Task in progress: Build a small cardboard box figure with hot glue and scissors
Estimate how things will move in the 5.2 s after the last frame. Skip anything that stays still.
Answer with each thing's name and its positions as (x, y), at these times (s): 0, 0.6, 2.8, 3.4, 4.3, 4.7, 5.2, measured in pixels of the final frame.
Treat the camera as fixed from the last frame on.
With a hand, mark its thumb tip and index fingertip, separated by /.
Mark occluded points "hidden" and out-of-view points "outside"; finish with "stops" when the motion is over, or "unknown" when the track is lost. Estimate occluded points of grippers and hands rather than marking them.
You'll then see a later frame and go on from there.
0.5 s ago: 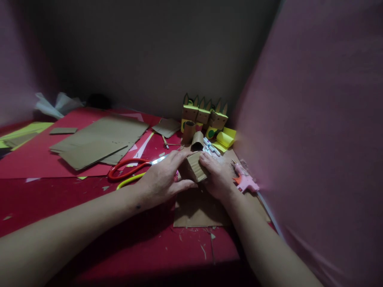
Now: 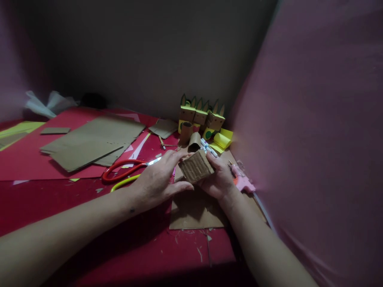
small cardboard box: (196, 167) (194, 169) (190, 167) (182, 166) (183, 161) stops
left hand: (191, 182)/(191, 156) (193, 183)/(191, 153) (180, 173)/(181, 158) (184, 178)/(182, 154) (187, 174)/(180, 148) (183, 169)/(186, 152) (181, 169)/(182, 143)
right hand: (203, 150)/(194, 155) (206, 163)/(194, 149) unknown

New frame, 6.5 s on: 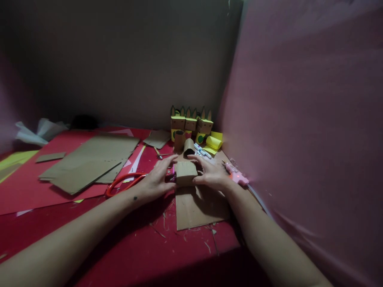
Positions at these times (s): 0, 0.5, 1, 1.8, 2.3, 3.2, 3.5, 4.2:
small cardboard box: (186, 173) (187, 174) (187, 166) (185, 162) (183, 164) (178, 161) (193, 155) (192, 158)
left hand: (178, 182)/(179, 157) (178, 185)/(180, 162) (182, 170)/(179, 156) (178, 161)/(178, 155) (176, 157)/(177, 155) (170, 155)/(174, 157) (172, 153)/(174, 158) (177, 159)/(177, 166)
right hand: (193, 183)/(185, 158) (190, 189)/(184, 164) (190, 177)/(188, 155) (194, 159)/(188, 155) (192, 164)/(189, 154) (192, 161)/(187, 154) (202, 151)/(192, 154) (201, 151)/(192, 155)

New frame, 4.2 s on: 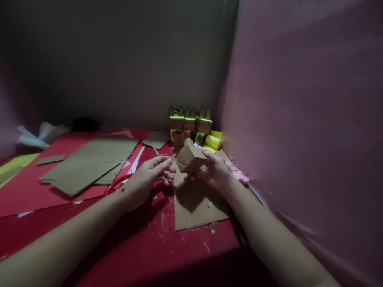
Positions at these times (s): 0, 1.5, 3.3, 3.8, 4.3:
small cardboard box: (191, 157) (185, 172) stops
left hand: (175, 159)/(175, 166) (183, 182)/(181, 161) (162, 156)/(164, 159) unknown
right hand: (199, 150)/(191, 154) (196, 184)/(182, 162) (199, 152)/(203, 153) (194, 158)/(200, 161) (195, 166)/(192, 164)

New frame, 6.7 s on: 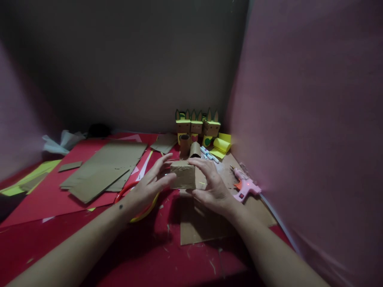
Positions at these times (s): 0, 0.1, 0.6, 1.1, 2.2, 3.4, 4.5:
small cardboard box: (183, 175) (182, 176) (180, 177) (184, 174) (192, 177) (202, 169) (197, 176)
left hand: (177, 172)/(174, 157) (175, 167)/(175, 159) (175, 168)/(178, 170) (181, 178)/(180, 166) (182, 189)/(184, 170) (181, 184)/(180, 176) (179, 187)/(182, 160)
right hand: (189, 188)/(186, 164) (188, 188)/(184, 165) (187, 189)/(183, 167) (191, 182)/(187, 165) (198, 190)/(192, 165) (205, 176)/(200, 161) (199, 174)/(197, 170)

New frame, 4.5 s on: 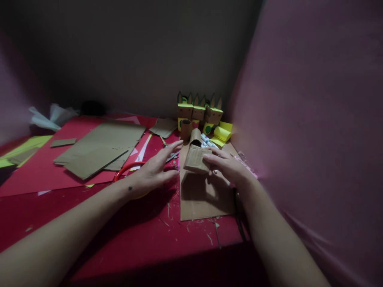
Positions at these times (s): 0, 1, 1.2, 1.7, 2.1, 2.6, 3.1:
small cardboard box: (197, 159) (193, 173) (193, 171) (193, 169) (194, 165) (193, 162) (193, 171)
left hand: (179, 169)/(183, 143) (185, 184)/(191, 155) (186, 180)/(190, 154) (183, 180)/(187, 154) (187, 177)/(187, 150) (184, 169)/(186, 149) (167, 143)/(168, 151)
right hand: (200, 158)/(197, 154) (199, 192)/(190, 158) (200, 186)/(189, 158) (200, 184)/(191, 153) (197, 179)/(192, 149) (197, 175)/(194, 149) (197, 181)/(194, 150)

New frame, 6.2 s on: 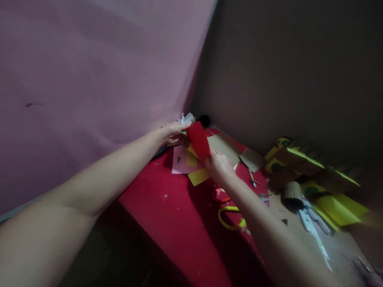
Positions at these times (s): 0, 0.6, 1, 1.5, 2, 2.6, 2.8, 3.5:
small cardboard box: (328, 266) (328, 266) (328, 266) (328, 266) (328, 266) (328, 266) (328, 266) (331, 273)
large red paper sheet: (199, 141) (203, 137) (199, 141) (191, 153) stops
small yellow paper rectangle: hidden hidden hidden (219, 142) (308, 229) (301, 234) (302, 235) (305, 236)
right hand: (208, 158)/(204, 155) (208, 157)/(202, 153) (203, 160)/(199, 158) (240, 167)/(243, 152) (335, 238)/(334, 228) (318, 241)/(314, 224) (316, 242)/(313, 222) (320, 247)/(314, 225)

